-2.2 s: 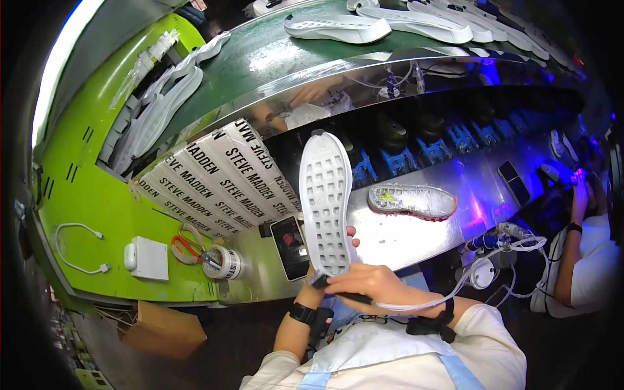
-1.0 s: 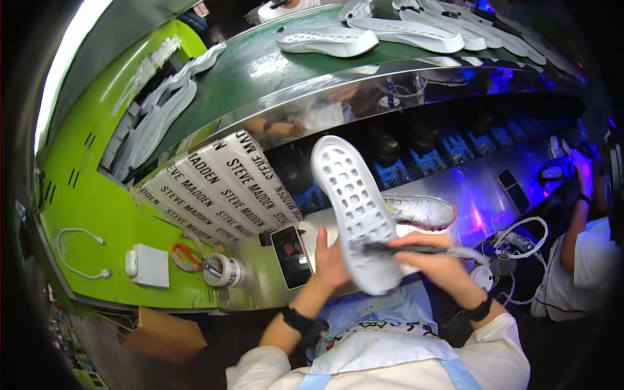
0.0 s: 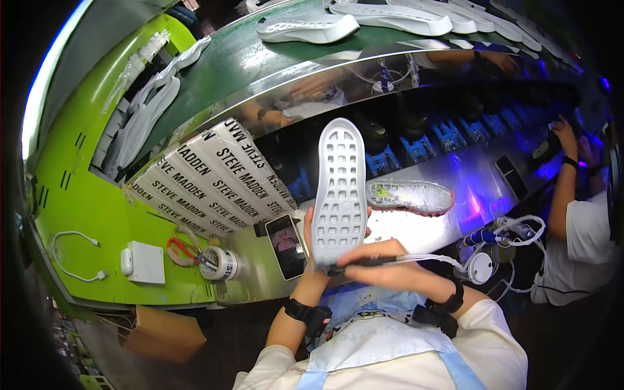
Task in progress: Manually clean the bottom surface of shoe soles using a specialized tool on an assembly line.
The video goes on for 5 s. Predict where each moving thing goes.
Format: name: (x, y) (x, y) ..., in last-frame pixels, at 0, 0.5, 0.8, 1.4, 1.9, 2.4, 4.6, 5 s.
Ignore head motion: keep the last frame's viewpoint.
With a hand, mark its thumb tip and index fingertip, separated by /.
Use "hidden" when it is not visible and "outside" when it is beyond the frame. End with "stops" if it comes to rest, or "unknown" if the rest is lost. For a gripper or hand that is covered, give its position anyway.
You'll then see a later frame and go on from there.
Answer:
black brush pen with tube: (363, 262) (391, 249) (380, 259) (416, 244) (384, 264) (432, 218) (365, 271) (382, 265)
white shoe sole: (340, 195) (366, 189) (395, 199) (388, 229) (378, 175) (143, 97) (164, 111) (164, 111)
white shoe sole: (308, 28) (308, 28) (308, 28) (308, 28) (308, 28) (308, 28) (370, 211) (364, 248)
left hand: (309, 208)/(355, 196) (318, 197)/(368, 194) (348, 198)/(381, 200) (379, 217)/(390, 221) (325, 192)/(373, 183) (211, 113)/(231, 89) (332, 204)/(359, 206) (368, 229)/(375, 241)
right hand: (351, 273)/(342, 265) (370, 255)/(362, 261) (369, 265)/(362, 262) (408, 252)/(401, 250) (373, 264)/(366, 266) (447, 203)/(430, 215) (361, 282)/(348, 274) (377, 274)/(365, 271)

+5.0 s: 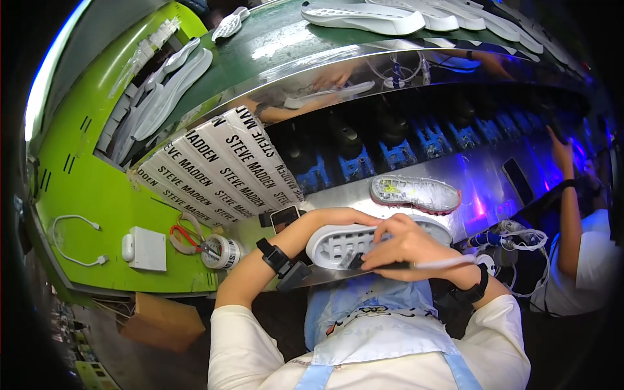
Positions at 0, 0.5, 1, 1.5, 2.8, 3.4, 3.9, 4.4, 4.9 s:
black brush pen with tube: (388, 262) (410, 204) (356, 279) (372, 275) (394, 250) (415, 243) (461, 206) (458, 236) (451, 213)
white shoe sole: (371, 244) (356, 212) (346, 196) (352, 185) (401, 208) (391, 223) (371, 218) (191, 79) (167, 98)
white shoe sole: (365, 19) (365, 19) (365, 19) (365, 19) (365, 19) (365, 19) (365, 19) (365, 19) (288, 21)
left hand: (375, 225)/(382, 238) (322, 223)/(369, 210) (320, 210)/(365, 201) (317, 197)/(363, 185) (357, 207)/(386, 214) (374, 206)/(385, 206) (343, 215)/(370, 219) (210, 108)/(223, 87) (287, 27)/(291, 33)
right hand: (383, 271)/(371, 267) (391, 208)/(387, 193) (351, 287)/(340, 279) (354, 274)/(351, 266) (374, 260)/(374, 265) (403, 251)/(397, 251) (456, 195)/(447, 200) (472, 229)/(446, 223) (442, 217)/(442, 199)

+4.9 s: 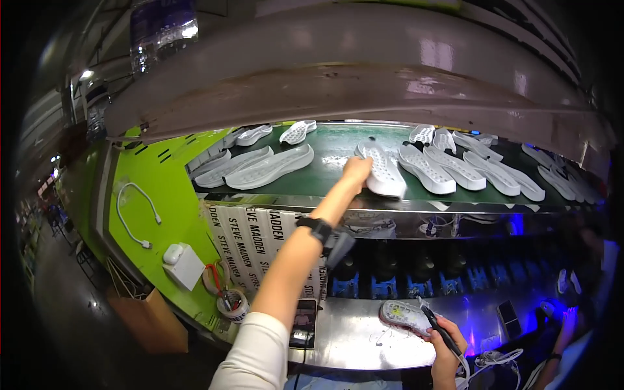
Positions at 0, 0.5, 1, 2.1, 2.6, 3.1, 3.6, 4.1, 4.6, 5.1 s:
black brush pen with tube: (442, 331) (388, 338) (341, 371) (379, 359) (413, 316) (353, 364) (365, 360) (377, 351) (395, 349) (452, 322)
white shoe sole: (381, 169) (354, 328) (355, 311) (371, 350) (374, 313) (372, 302) (381, 296) (404, 307) (402, 326) (387, 320)
left hand: (372, 162)/(372, 166) (324, 324)/(357, 330) (326, 315)/(361, 315) (383, 336)/(383, 347) (344, 316)/(381, 318) (344, 310)/(379, 316) (347, 301)/(384, 306) (362, 303)/(390, 312) (384, 312)/(388, 327) (359, 314)/(380, 324)
right hand: (433, 334)/(438, 321) (372, 344)/(371, 331) (339, 371)/(336, 361) (374, 370)/(364, 363) (401, 317)/(399, 307) (346, 369)/(341, 358) (357, 356)/(351, 355) (367, 351)/(360, 351) (383, 353)/(380, 352) (446, 317)/(442, 314)

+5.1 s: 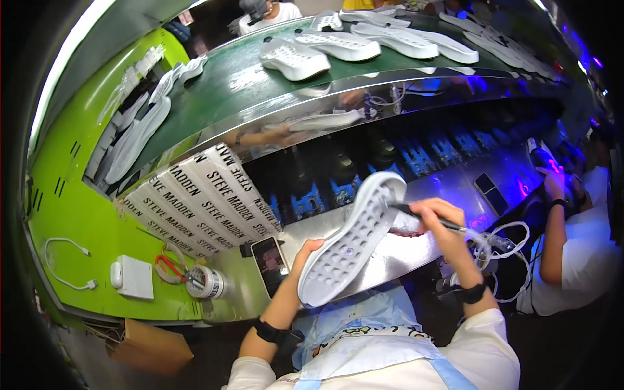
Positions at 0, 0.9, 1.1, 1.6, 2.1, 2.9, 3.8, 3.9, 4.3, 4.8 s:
black brush pen with tube: (431, 217) (433, 249) (427, 251) (377, 233) (357, 256) (348, 303) (377, 285) (396, 262) (367, 234) (346, 270)
white shoe sole: (353, 239) (161, 122) stops
white shoe sole: (294, 58) (289, 60) (258, 68) (365, 249) (346, 234) (320, 223) (344, 274) (337, 258) (339, 239) (322, 225)
left hand: (320, 241)/(349, 240) (281, 64)/(275, 73) (233, 91)/(243, 86) (269, 177)/(287, 167) (367, 185)/(383, 176) (294, 237)/(330, 231) (350, 251)/(355, 263) (327, 235)/(345, 245) (311, 252)/(347, 239) (296, 237)/(331, 219)
right hand: (422, 214)/(415, 211) (419, 250)/(417, 236) (411, 254)/(409, 232) (362, 251)/(359, 238) (344, 272)/(339, 260) (343, 313)/(330, 303) (376, 292)/(362, 292) (393, 277)/(381, 268) (356, 239)/(351, 225) (338, 280)/(328, 269)

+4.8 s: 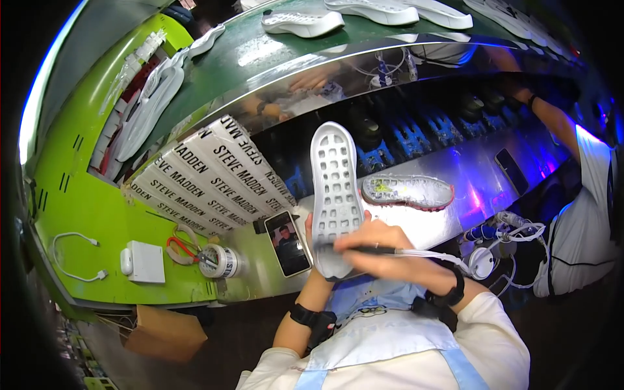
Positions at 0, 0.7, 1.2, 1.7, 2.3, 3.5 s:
black brush pen with tube: (361, 249) (382, 259) (392, 257) (422, 234) (411, 258) (439, 204)
white shoe sole: (335, 200) (354, 188) (391, 219) (382, 224) (304, 162) (158, 111)
white shoe sole: (303, 23) (303, 23) (303, 23) (303, 23) (303, 23) (192, 114)
left hand: (308, 213)/(346, 193) (314, 203)/(363, 194) (368, 205)/(380, 212) (369, 215)/(381, 214) (269, 173)/(331, 155) (167, 139)/(172, 130)
right hand: (352, 260)/(342, 247) (366, 264)/(360, 273) (378, 264)/(376, 265) (409, 239)/(405, 240) (414, 263)/(400, 258) (429, 211)/(426, 192)

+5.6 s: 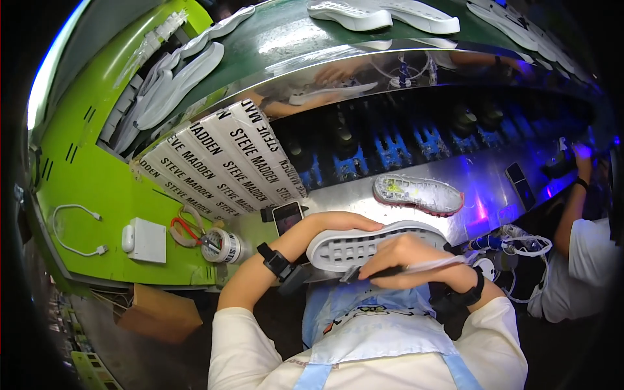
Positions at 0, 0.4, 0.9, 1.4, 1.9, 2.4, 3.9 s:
black brush pen with tube: (380, 272) (416, 227) (374, 238) (372, 253) (396, 250) (415, 245) (462, 227)
white shoe sole: (372, 249) (364, 199) (351, 205) (351, 186) (374, 180) (403, 217) (187, 73)
left hand: (378, 220)/(386, 233) (327, 214)/(363, 201) (325, 219)/(360, 205) (319, 198)/(365, 189) (329, 188)/(378, 184) (377, 201)/(391, 213) (293, 42)/(293, 47)
right hand: (379, 277)/(364, 271) (409, 246)/(401, 231) (364, 233)/(360, 219) (360, 266)/(350, 256) (374, 257)/(368, 262) (396, 252)/(388, 255) (474, 219)/(455, 216)

